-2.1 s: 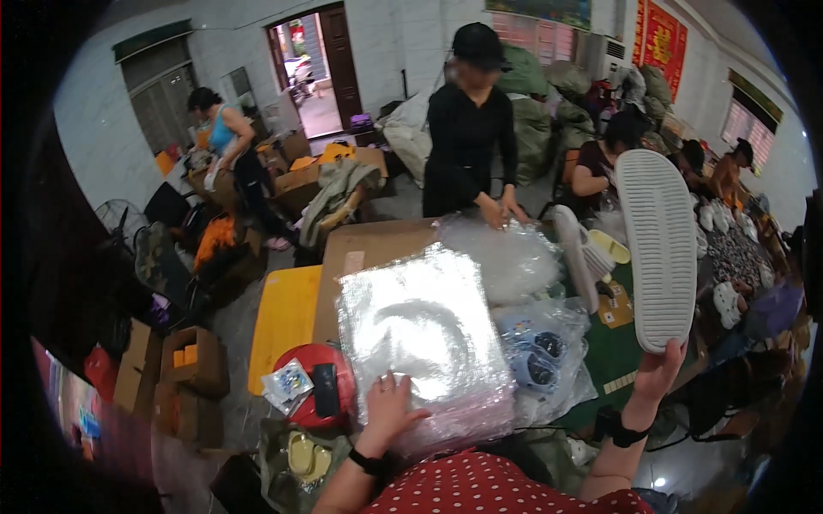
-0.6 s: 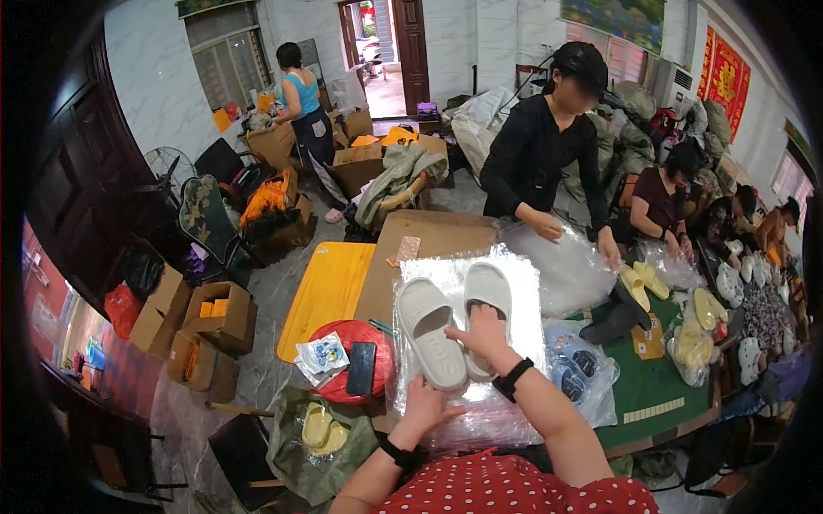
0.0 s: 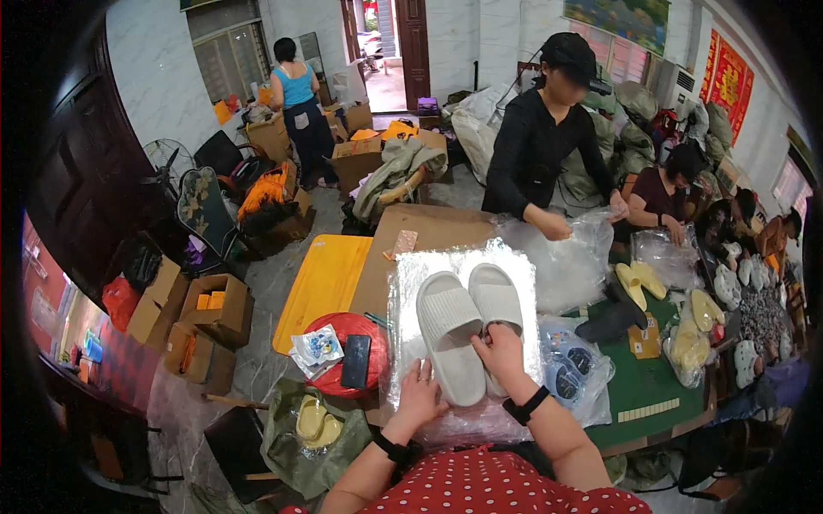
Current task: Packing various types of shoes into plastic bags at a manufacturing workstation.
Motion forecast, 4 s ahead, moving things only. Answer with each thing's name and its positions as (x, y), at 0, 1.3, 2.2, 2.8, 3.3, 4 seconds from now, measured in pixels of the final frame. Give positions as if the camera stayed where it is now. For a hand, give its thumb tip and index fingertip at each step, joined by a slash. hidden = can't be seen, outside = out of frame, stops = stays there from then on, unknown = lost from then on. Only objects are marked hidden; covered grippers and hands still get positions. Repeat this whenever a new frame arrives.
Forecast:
light grey slide slipper: (498, 321) (605, 346) (591, 377) (598, 378) (552, 359) (497, 386)
light grey slide slipper: (450, 337) (584, 357) (566, 387) (577, 387) (536, 394) (468, 427)
clear plastic bag: (463, 337) (463, 333) (464, 333) (470, 326) stops
left hand: (447, 404)/(440, 372) (457, 371)/(452, 363) (457, 364)/(452, 364) (472, 379)/(463, 366) (459, 368)/(457, 365) (452, 347)/(452, 339)
right hand: (473, 339)/(488, 341) (588, 368)/(593, 355) (573, 395)/(588, 382) (574, 395)/(590, 378) (551, 402)/(556, 382) (496, 429)/(507, 422)

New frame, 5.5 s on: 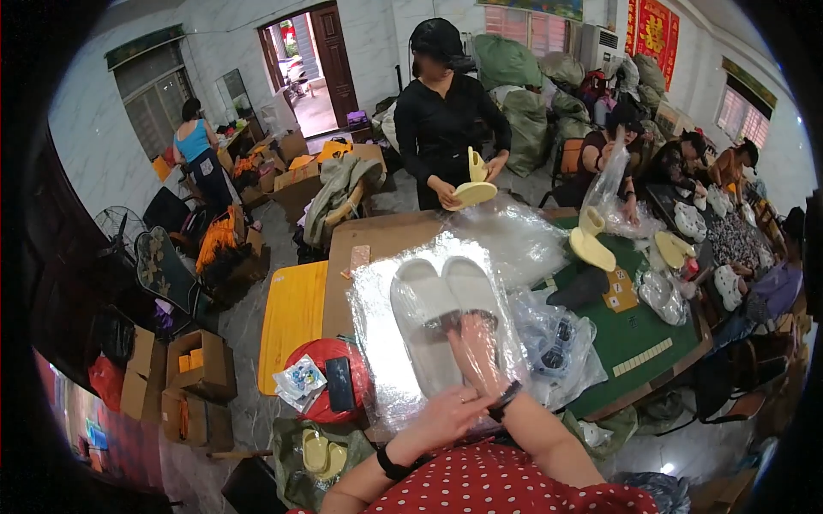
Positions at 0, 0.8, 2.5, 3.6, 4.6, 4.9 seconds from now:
light grey slide slipper: (475, 315) (456, 325) (456, 325) (467, 313) (295, 409) (318, 474)
light grey slide slipper: (426, 324) (409, 336) (409, 336) (417, 328) (269, 440) (295, 478)
clear plastic bag: (440, 328) (435, 331) (434, 331) (441, 322) (275, 433) (304, 480)
left hand: (483, 416)/(494, 401) (406, 390)/(376, 366) (397, 388)/(390, 382) (430, 367)/(416, 352) (320, 469)/(305, 462) (320, 497)/(312, 491)
right hand: (451, 334)/(462, 328) (516, 358)/(522, 343) (478, 387)/(469, 375) (479, 374)/(505, 328) (445, 383)/(445, 351) (456, 374)/(456, 356)

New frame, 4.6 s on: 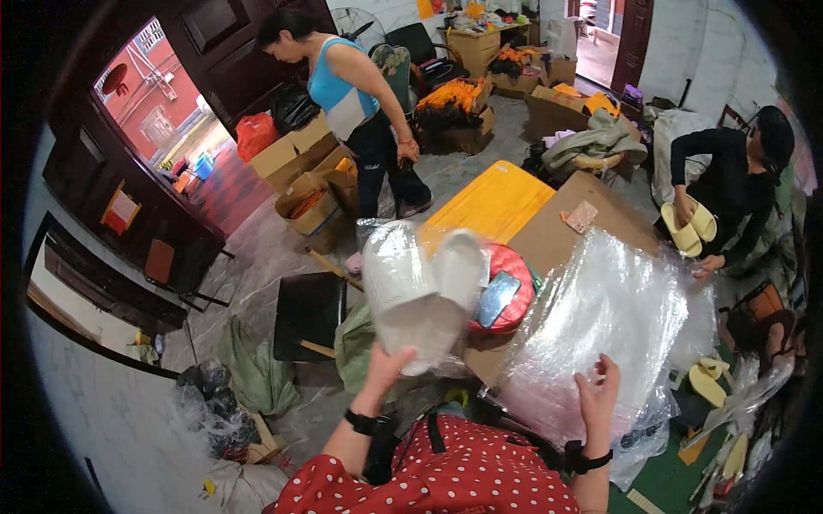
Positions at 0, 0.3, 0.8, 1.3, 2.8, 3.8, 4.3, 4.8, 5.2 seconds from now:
light grey slide slipper: (453, 289) (395, 345) (416, 335) (402, 328) (412, 325) stops
light grey slide slipper: (400, 293) (373, 332) (390, 321) (374, 320) (391, 324) stops
clear plastic bag: (420, 296) (381, 342) (400, 329) (387, 325) (402, 324) stops
light grey slide slipper: hidden hidden hidden hidden hidden (727, 395) (727, 395) (714, 399) (765, 381)
light grey slide slipper: hidden hidden hidden hidden hidden (731, 388) (731, 388) (719, 392) (757, 372)
green woven sack: (360, 347) (360, 347) (360, 347) (360, 347) (374, 303) (398, 327) stops
left hand: (414, 350)/(404, 332) (371, 360)/(369, 350) (378, 329)/(370, 328) (391, 343)/(384, 339) (328, 271)/(327, 265) (548, 392)/(568, 362) (543, 396)/(561, 361) (537, 394)/(551, 358) (548, 393)/(564, 358)
right hand: (576, 380)/(602, 357) (585, 380)/(599, 367) (586, 382)/(600, 371) (587, 378)/(600, 371) (593, 381)/(607, 375) (639, 415)/(647, 410) (673, 434)/(674, 435) (678, 408)/(676, 404) (723, 410)/(727, 398)

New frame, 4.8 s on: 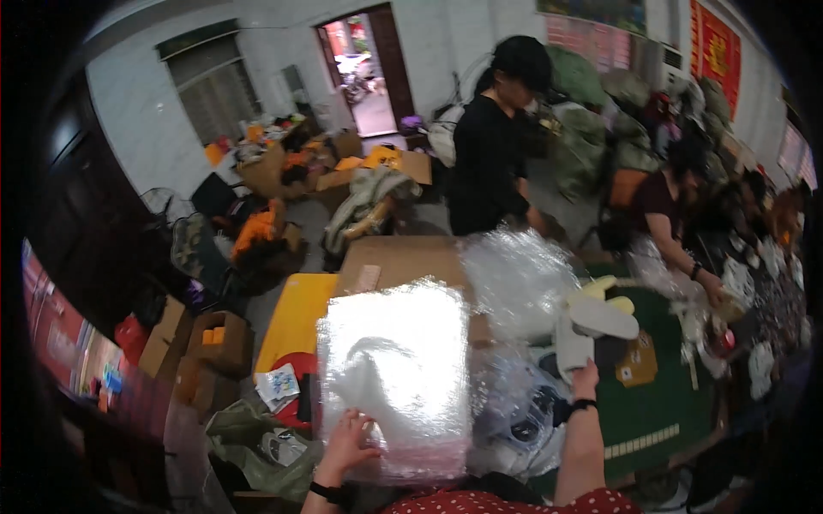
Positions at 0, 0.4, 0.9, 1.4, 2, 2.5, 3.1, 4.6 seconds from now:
light grey slide slipper: (572, 344) (516, 341) (258, 445) (332, 443) (312, 439) (326, 426) (367, 426) (273, 498)
light grey slide slipper: (602, 316) (593, 287) (330, 381) (386, 417) (386, 417) (386, 417) (408, 401) (485, 457)
left hand: (376, 454)/(365, 422) (386, 448)/(376, 416) (393, 446)/(389, 415) (386, 443)/(381, 414) (384, 447)/(379, 416) (383, 447)/(378, 417) (384, 452)/(378, 418) (396, 436)/(394, 426)
right hand: (582, 354)/(580, 352) (600, 341)/(599, 325) (403, 396)/(404, 342) (381, 354)/(389, 349) (421, 386)/(435, 380) (429, 418)/(440, 399) (431, 398)/(448, 400) (511, 457)/(514, 451)

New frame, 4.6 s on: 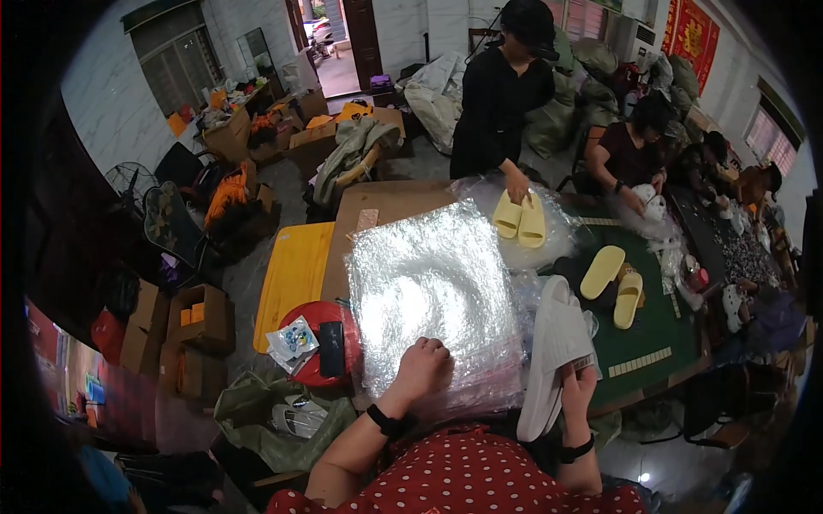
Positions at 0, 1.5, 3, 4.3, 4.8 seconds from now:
light grey slide slipper: (574, 341) (527, 354) (514, 369) (505, 332) (456, 296)
light grey slide slipper: (549, 360) (487, 389) (481, 411) (457, 351) (408, 295)
left hand: (447, 365)/(444, 355) (445, 340)/(451, 335) (434, 326)/(436, 327) (470, 374)/(486, 347) (432, 390)/(448, 362)
right hand: (567, 360)/(566, 355) (511, 389)/(518, 379) (509, 406)/(514, 393) (484, 358)/(493, 352) (430, 305)/(441, 292)

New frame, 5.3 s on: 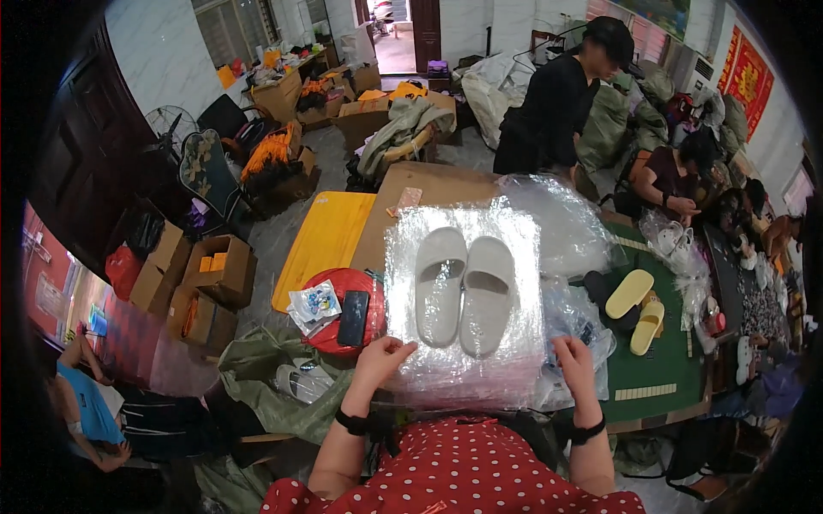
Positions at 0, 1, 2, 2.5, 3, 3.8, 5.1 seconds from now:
light grey slide slipper: (486, 296) (486, 296) (496, 283) (325, 355) (310, 381) (300, 381) (304, 375)
light grey slide slipper: (440, 287) (440, 287) (440, 267) (279, 342) (282, 391) (280, 403) (295, 400)
clear plastic bag: (463, 302) (465, 292) (458, 275) (294, 346) (297, 388) (288, 393) (300, 387)
left hand: (409, 345)/(400, 350) (406, 330)/(407, 331) (433, 335)/(436, 316) (304, 400)/(303, 390) (290, 405)/(298, 402) (308, 401)/(314, 398) (252, 372)/(228, 362)
right hand: (550, 348)/(547, 350) (523, 329)/(532, 327) (485, 341)/(506, 326) (427, 361)/(430, 336) (459, 328)/(462, 327) (457, 331)/(460, 331) (456, 342)/(459, 338)

